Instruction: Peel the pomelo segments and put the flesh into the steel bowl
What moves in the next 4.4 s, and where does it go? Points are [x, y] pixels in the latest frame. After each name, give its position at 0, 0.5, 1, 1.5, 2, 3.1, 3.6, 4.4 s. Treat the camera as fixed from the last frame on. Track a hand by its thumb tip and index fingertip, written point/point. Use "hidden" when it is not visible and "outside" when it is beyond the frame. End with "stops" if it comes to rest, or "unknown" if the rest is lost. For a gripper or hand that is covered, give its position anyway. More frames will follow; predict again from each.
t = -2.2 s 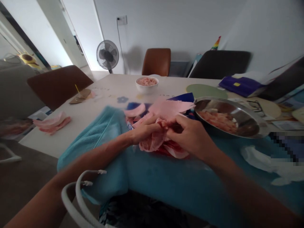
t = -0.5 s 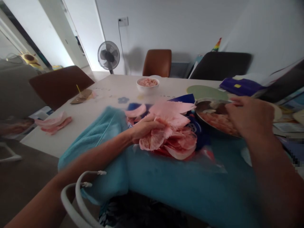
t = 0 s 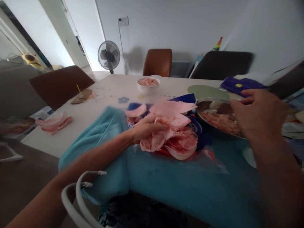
pink pomelo segment: [156, 135] [156, 135] [156, 136] [155, 136] [154, 135] [159, 133] [159, 133] [153, 127]
left hand: [171, 127]/[166, 127] [169, 128]/[166, 126] [162, 132]/[164, 128] [164, 133]/[166, 129] [160, 131]/[168, 123] unknown
right hand: [232, 102]/[237, 91] [167, 126]/[162, 120] [168, 126]/[167, 129] [167, 126]/[171, 127] [215, 103]/[217, 107] [173, 124]/[170, 126] [170, 122]/[171, 126] [220, 101]/[218, 96]

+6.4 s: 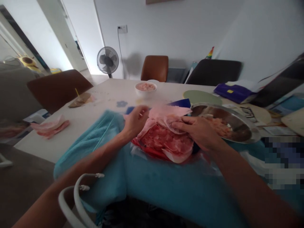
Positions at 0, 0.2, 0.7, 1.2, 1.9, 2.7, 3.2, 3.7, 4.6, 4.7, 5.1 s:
pink pomelo segment: [174, 124] [174, 121] [179, 117] [173, 120] [171, 120] [172, 123] [172, 124] [173, 128] [171, 126] stops
left hand: [146, 112]/[149, 110] [149, 113]/[151, 112] [186, 120]/[183, 119] unknown
right hand: [170, 122]/[169, 124] [171, 119]/[170, 118] [179, 119]/[187, 121] [184, 117]/[183, 124] [182, 125]/[178, 115] [181, 120]/[179, 121] [180, 122]/[177, 124] [181, 128]/[182, 133] [176, 127]/[178, 130] [176, 126]/[179, 130] [182, 123]/[189, 125]

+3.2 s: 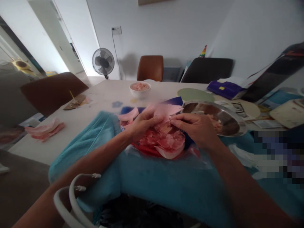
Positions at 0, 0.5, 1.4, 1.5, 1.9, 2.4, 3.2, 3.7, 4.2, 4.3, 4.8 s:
left hand: [166, 115]/[163, 119] [167, 119]/[165, 121] [168, 123]/[167, 119] [169, 124]/[168, 120] [163, 122]/[164, 115] [159, 116]/[159, 112] [167, 122]/[165, 120] [160, 119]/[157, 119] [162, 120]/[161, 120] [162, 121]/[161, 119] [165, 121]/[165, 116]
right hand: [170, 119]/[168, 121] [171, 125]/[172, 130] [167, 124]/[168, 127] [166, 123]/[169, 127] [172, 120]/[178, 122] [170, 113]/[172, 117] [165, 119]/[169, 128] [170, 118]/[175, 121] [165, 120]/[171, 123] [166, 119]/[171, 123] [169, 118]/[174, 123]

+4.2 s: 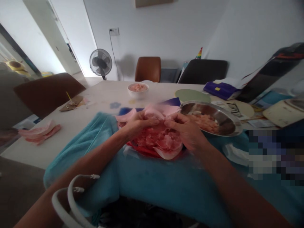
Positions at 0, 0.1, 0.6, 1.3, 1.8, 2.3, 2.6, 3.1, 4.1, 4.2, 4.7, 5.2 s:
left hand: [161, 121]/[159, 120] [161, 121]/[159, 119] [163, 121]/[163, 117] [155, 115]/[154, 114] [153, 116]/[155, 114] [157, 116]/[158, 113] [160, 119]/[160, 119] [157, 118]/[155, 118] [150, 110]/[149, 110] [149, 112]/[149, 111] [151, 107]/[160, 111] [161, 111]/[168, 117]
right hand: [163, 121]/[169, 123] [164, 120]/[169, 124] [167, 119]/[172, 123] [172, 114]/[179, 117] [166, 118]/[167, 123] [163, 121]/[161, 120] [165, 125]/[160, 125] [166, 128]/[167, 131] [167, 120]/[168, 123] [167, 120]/[165, 120] [168, 118]/[170, 108] [166, 119]/[167, 115]

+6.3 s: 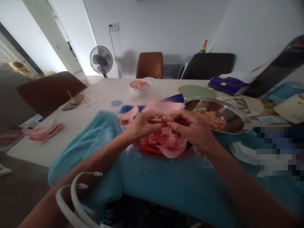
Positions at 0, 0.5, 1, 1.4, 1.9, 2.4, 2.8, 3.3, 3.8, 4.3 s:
right hand: [167, 122]/[167, 118] [168, 119]/[173, 122] [171, 118]/[173, 120] [164, 120]/[168, 122] [174, 113]/[177, 118] [176, 112]/[178, 117] [182, 110]/[183, 115] [201, 105]/[202, 105] [214, 103]/[210, 98] [182, 111]/[181, 106]

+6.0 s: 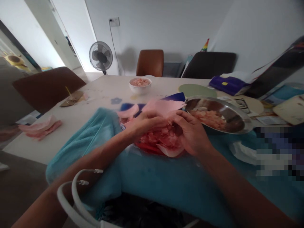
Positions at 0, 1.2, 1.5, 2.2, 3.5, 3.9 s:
right hand: [169, 113]/[171, 117] [166, 118]/[169, 122] [165, 117]/[170, 122] [167, 116]/[168, 121] [164, 122]/[164, 122] [166, 121]/[166, 118]

